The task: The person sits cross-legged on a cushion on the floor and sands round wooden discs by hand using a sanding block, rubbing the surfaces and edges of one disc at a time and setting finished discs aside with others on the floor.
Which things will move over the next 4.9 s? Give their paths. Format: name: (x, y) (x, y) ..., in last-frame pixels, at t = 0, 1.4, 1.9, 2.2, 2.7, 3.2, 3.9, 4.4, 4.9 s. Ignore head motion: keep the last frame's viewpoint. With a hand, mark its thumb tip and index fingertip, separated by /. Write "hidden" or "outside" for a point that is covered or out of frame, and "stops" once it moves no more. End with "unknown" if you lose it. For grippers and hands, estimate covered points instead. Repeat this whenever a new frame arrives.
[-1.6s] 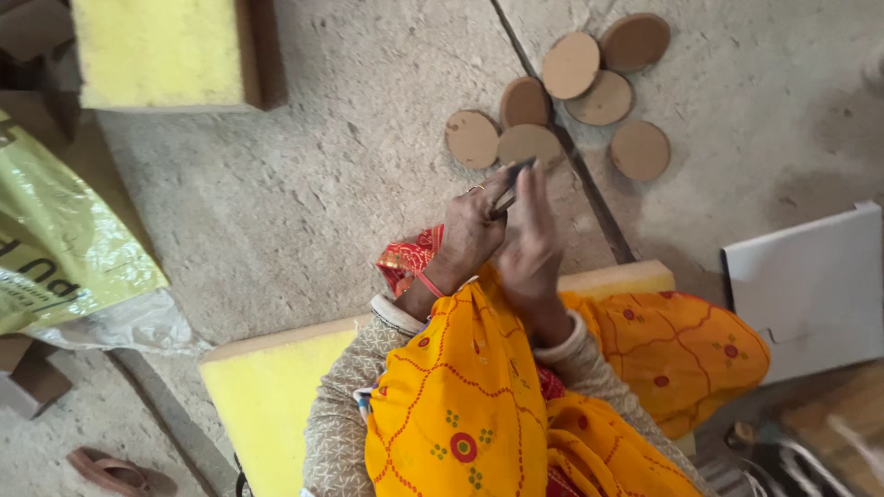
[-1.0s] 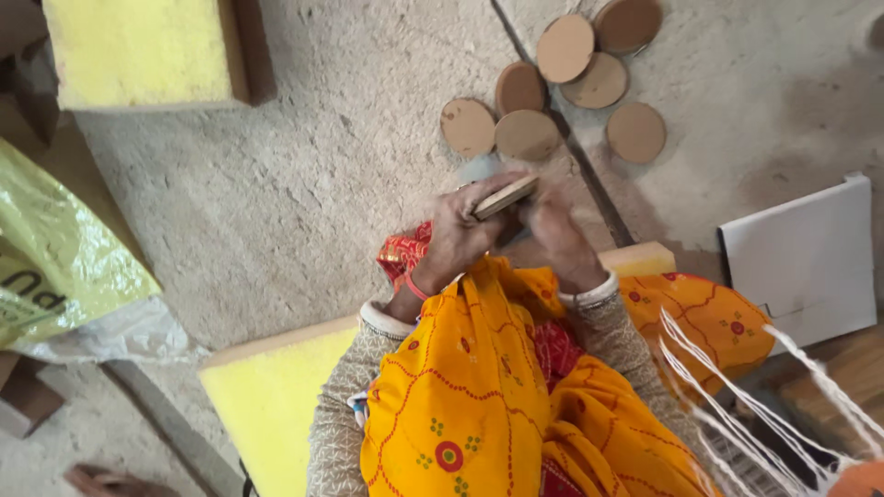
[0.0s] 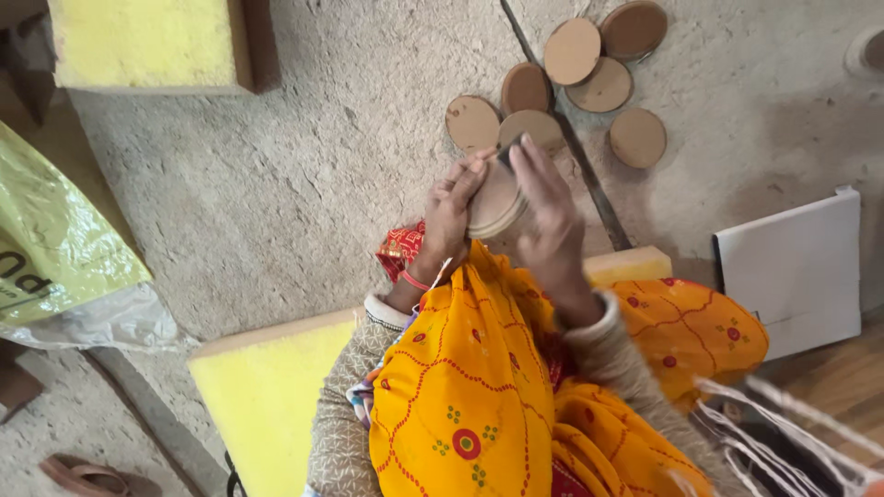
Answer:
round wooden disc with grooved rim: (495, 197) (492, 213) (468, 177) (489, 208) (484, 214) (484, 218) (478, 209) (471, 261) (488, 212)
dark sanding block: (510, 153) (533, 212) (484, 217) (493, 161) (483, 163) (483, 165) (482, 236) (493, 256) (526, 188)
left hand: (477, 165)/(490, 153) (478, 181)/(488, 180) (461, 158)/(464, 147) (477, 171)/(495, 163) (470, 173)/(485, 167) (466, 179)/(485, 175) (453, 170)/(474, 193) (464, 181)/(482, 200) (473, 178)/(488, 187)
right hand: (533, 207)/(513, 156) (518, 215)/(516, 162) (487, 246)/(484, 212) (529, 195)/(508, 154) (536, 201)/(498, 154) (536, 206)/(493, 154) (488, 265)/(476, 238) (493, 271)/(494, 255) (524, 231)/(531, 182)

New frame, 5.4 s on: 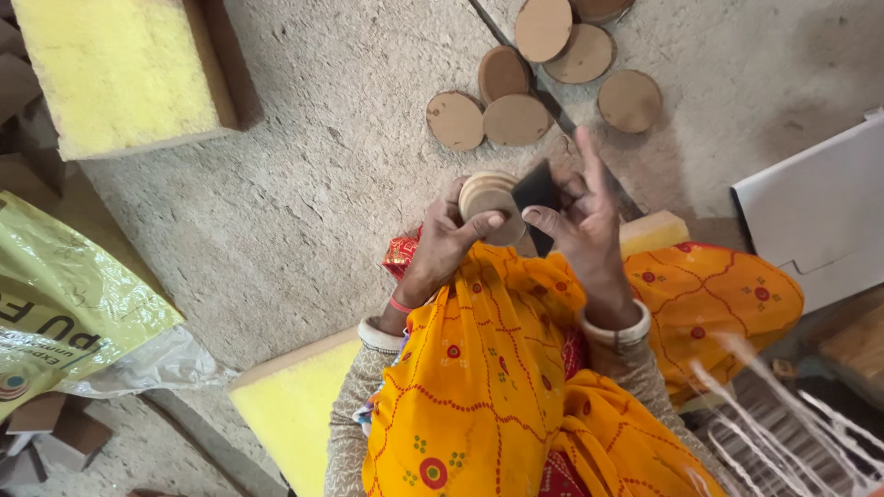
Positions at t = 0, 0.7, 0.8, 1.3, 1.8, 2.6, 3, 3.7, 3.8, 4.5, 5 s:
round wooden disc with grooved rim: (492, 207) (483, 215) (479, 215) (484, 217) (480, 223) (478, 226) (483, 232) (494, 233) (498, 235) (481, 228) (478, 224)
dark sanding block: (537, 203) (527, 210) (541, 211) (531, 226) (537, 219) (517, 224) (520, 232) (545, 232) (544, 237) (539, 226) (541, 219)
left hand: (500, 218)/(498, 187) (494, 232)/(503, 198) (497, 233)/(500, 198) (489, 229)/(498, 197) (488, 232)/(494, 201) (491, 239)/(501, 205) (497, 240)/(511, 209) (507, 245)/(517, 215) (505, 247)/(518, 214) (495, 241)/(505, 202) (490, 238)/(498, 200)
right hand: (526, 211)/(539, 171) (522, 212)/(531, 204) (526, 211)/(537, 204) (523, 212)/(529, 205) (531, 210)/(531, 203) (511, 235)/(510, 232) (514, 237)/(515, 233) (535, 220)/(537, 218) (528, 237)/(526, 235) (524, 225)/(521, 216) (520, 228)/(521, 218)

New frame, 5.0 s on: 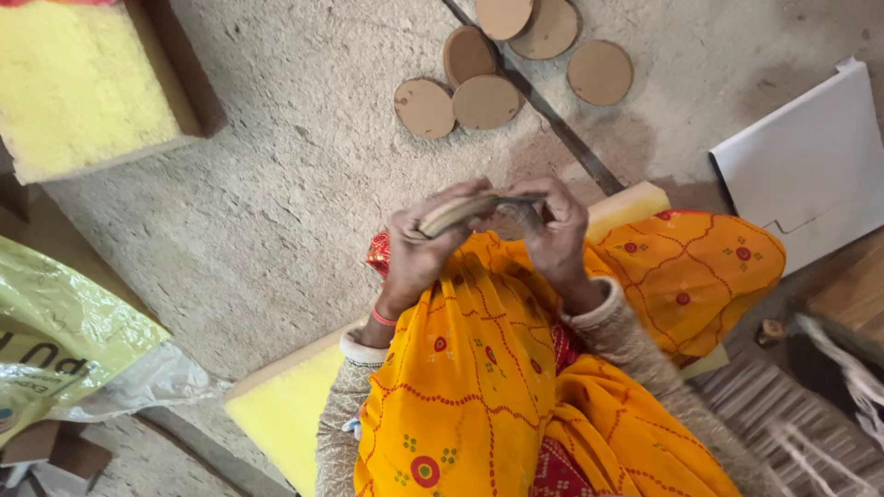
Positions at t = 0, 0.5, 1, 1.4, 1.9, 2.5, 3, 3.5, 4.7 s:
round wooden disc with grooved rim: (457, 213) (472, 220) (476, 233) (487, 230) (486, 229) (472, 238) (490, 214) (483, 216) (481, 224)
dark sanding block: (519, 202) (577, 202) (497, 244) (542, 221) (545, 217) (486, 248) (560, 199) (528, 218) (527, 217)
left hand: (471, 226)/(475, 186) (482, 232)/(484, 192) (497, 249)/(513, 208) (498, 240)/(507, 199) (492, 242)/(494, 181) (482, 241)/(490, 178) (488, 229)/(506, 194) (479, 234)/(496, 198) (488, 236)/(501, 208)
right hand: (498, 213)/(498, 203) (559, 203)/(568, 189) (496, 235)/(501, 229) (534, 214)/(527, 208) (525, 220)/(524, 211) (507, 246)/(497, 239) (532, 205)/(539, 191) (527, 214)/(521, 204) (516, 213)/(517, 208)

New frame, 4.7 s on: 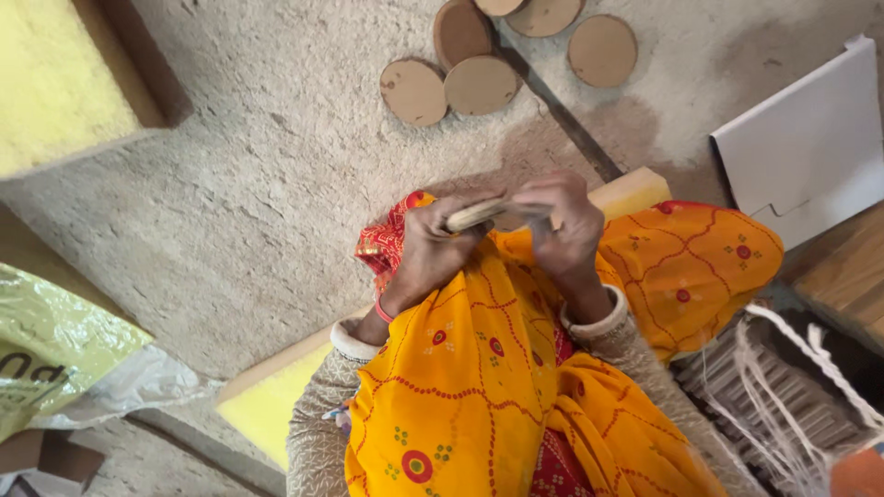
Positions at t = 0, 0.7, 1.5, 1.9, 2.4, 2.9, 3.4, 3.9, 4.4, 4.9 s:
round wooden disc with grooved rim: (475, 214) (468, 218) (509, 208) (482, 200) (492, 218) (490, 222) (496, 221) (473, 237) (477, 240) (471, 246)
dark sanding block: (525, 210) (483, 233) (551, 219) (582, 212) (556, 218) (564, 210) (573, 216) (534, 231) (492, 247) (481, 260)
left hand: (483, 226)/(496, 198) (480, 230)/(496, 192) (498, 230)/(505, 188) (458, 209)/(460, 170) (500, 236)/(506, 208) (495, 238)/(498, 209) (504, 235)/(507, 199) (506, 243)/(510, 227) (488, 245)/(503, 218) (493, 252)/(499, 230)
right hand: (514, 206)/(515, 201) (506, 225)/(503, 220) (473, 220)/(471, 210) (589, 205)/(589, 194) (550, 211)/(547, 206) (544, 214)/(551, 202) (554, 224)/(558, 201) (509, 230)/(472, 213) (523, 245)/(499, 235) (498, 253)/(495, 250)

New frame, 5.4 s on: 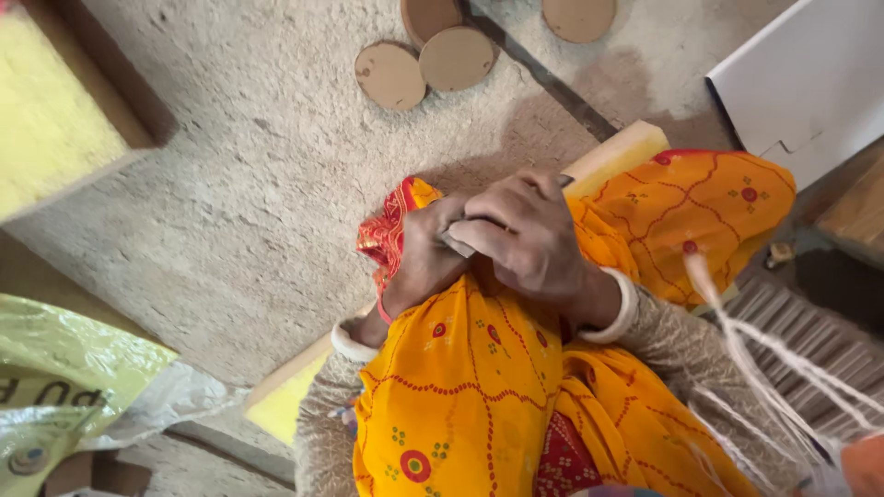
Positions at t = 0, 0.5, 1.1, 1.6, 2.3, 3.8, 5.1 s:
round wooden disc with grooved rim: (456, 235) (457, 182) (483, 205) (479, 213) (469, 226) (471, 167) (461, 204)
dark sanding block: (463, 244) (508, 222) (539, 191) (492, 220) (484, 231) (579, 178) (459, 113)
left hand: (488, 227)/(491, 203) (434, 176)/(432, 137) (485, 223)/(498, 194) (478, 217)/(495, 180) (494, 220)/(502, 193) (449, 145)/(465, 119) (448, 142)/(494, 137)
right hand: (477, 231)/(471, 224) (495, 213)/(496, 213) (530, 190)/(531, 182) (503, 216)/(503, 199) (503, 226)/(498, 219) (608, 142)/(576, 123) (452, 156)/(475, 65)

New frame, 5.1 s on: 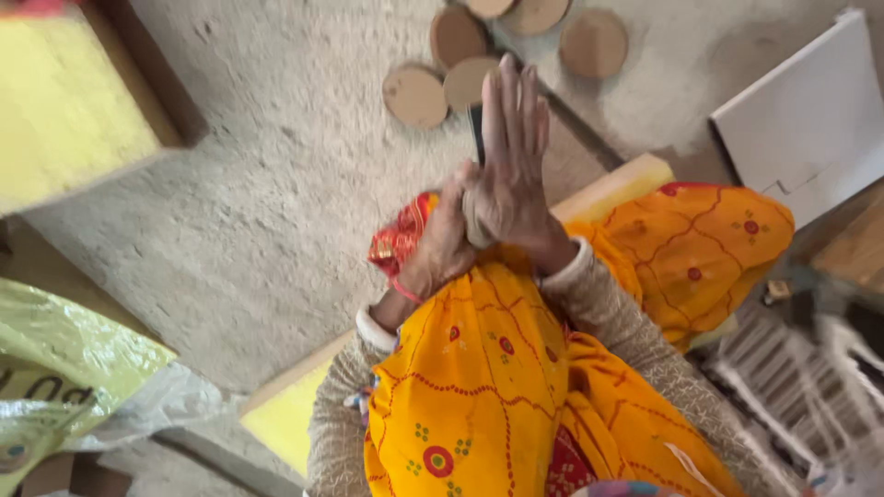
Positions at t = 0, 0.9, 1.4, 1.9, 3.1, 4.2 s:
round wooden disc with grooved rim: (477, 218) (480, 212) (499, 204) (740, 108) outside outside
dark sanding block: (478, 134) (495, 127) (532, 241) (701, 166) (510, 60) (521, 111)
left hand: (463, 163)/(506, 161) (462, 165)/(501, 163) (467, 166)/(486, 166) (514, 146)/(514, 110) (465, 69)/(498, 58) (494, 140)/outside
right hand: (469, 174)/(496, 92) (478, 161)/(508, 96) (528, 205)/(497, 185) (723, 151)/(714, 142) (437, 118)/(511, 47) (457, 217)/outside

